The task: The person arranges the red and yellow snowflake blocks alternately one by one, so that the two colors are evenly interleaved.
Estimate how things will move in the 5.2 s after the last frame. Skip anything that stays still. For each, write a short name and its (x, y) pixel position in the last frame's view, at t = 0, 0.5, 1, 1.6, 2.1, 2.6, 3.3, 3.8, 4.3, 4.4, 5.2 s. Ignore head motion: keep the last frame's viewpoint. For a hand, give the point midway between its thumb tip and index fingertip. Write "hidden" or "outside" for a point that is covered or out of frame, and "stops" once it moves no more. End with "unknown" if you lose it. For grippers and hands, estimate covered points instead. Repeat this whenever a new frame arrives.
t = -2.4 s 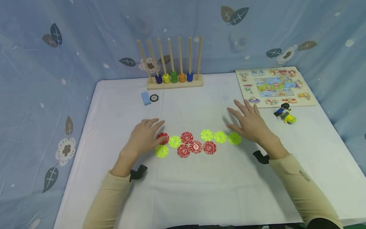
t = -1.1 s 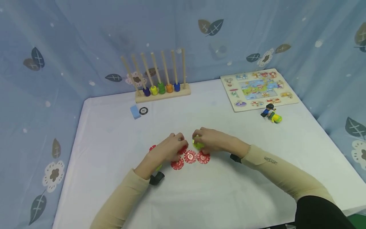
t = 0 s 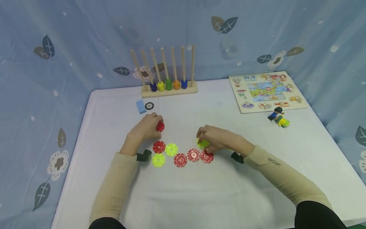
yellow snowflake block: (203, 143) (190, 130) (170, 123) stops
red snowflake block: (207, 156) (207, 156) (207, 156) (207, 156) (207, 156) (207, 156) (207, 155) (206, 156) (204, 134) (200, 129) (181, 122)
right hand: (203, 149) (188, 132) (169, 124) (168, 123) (201, 121) (217, 146) (206, 158) (207, 159) (203, 137) (198, 131) (180, 123)

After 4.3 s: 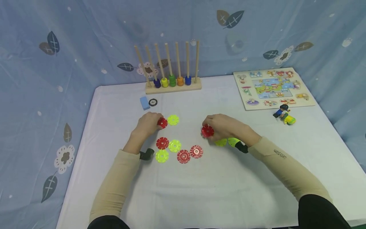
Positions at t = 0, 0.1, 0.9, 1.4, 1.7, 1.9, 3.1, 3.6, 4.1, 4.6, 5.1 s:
red snowflake block: (208, 131) (203, 126) (184, 119) stops
yellow snowflake block: (221, 141) (221, 141) (221, 141) (221, 141) (221, 141) (220, 140) (212, 128) (197, 118) stops
right hand: (206, 134) (201, 128) (183, 120) (188, 120) (203, 126) (213, 138) (211, 131) (197, 121) (195, 119) (195, 120) (206, 117)

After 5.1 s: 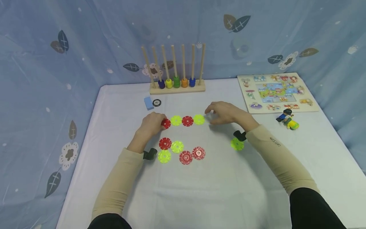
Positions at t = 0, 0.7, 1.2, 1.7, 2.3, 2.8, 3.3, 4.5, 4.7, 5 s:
red snowflake block: (198, 153) (198, 153) (198, 154) (198, 155) (208, 147) (214, 123) (211, 120) stops
right hand: (209, 119) (217, 144) (199, 160) (199, 159) (208, 150) (214, 124) (210, 121) (232, 146) (235, 151) (234, 153)

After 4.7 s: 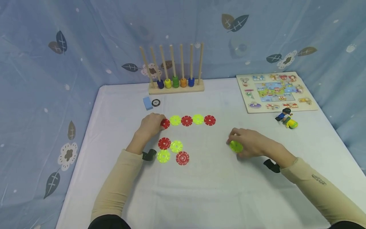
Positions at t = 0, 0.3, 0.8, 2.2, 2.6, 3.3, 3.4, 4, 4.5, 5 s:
yellow snowflake block: (236, 146) (235, 148) (237, 139) (222, 118) stops
red snowflake block: (182, 158) (182, 158) (182, 158) (182, 158) (182, 158) (182, 158) (182, 158) (189, 160) (193, 163) (200, 162)
right hand: (234, 151) (234, 152) (236, 142) (220, 119) (219, 121) (193, 156) (189, 161) (192, 167) (195, 168) (199, 165)

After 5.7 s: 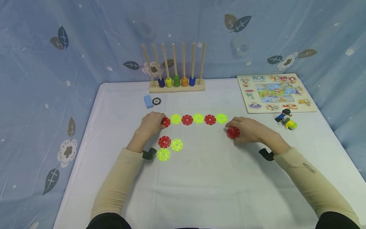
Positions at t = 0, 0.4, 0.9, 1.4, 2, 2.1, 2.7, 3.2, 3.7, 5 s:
red snowflake block: (233, 132) (236, 123) (233, 119) stops
yellow snowflake block: (177, 145) (177, 145) (177, 145) (177, 145) (177, 145) (177, 145) (177, 146) (178, 148) (187, 148) (247, 121)
right hand: (232, 135) (236, 125) (233, 121) (229, 122) (191, 152) (186, 154) (179, 153) (179, 151) (186, 152) (246, 122)

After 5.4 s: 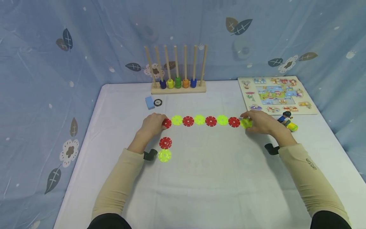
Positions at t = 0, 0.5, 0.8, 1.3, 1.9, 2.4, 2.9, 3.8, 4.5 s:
red snowflake block: (165, 143) (165, 143) (165, 143) (164, 144) (169, 143) (178, 144) (186, 144) (232, 137) (258, 126)
right hand: (246, 124) (227, 131) (196, 146) (169, 150) (171, 148) (178, 147) (186, 148) (230, 141) (257, 128)

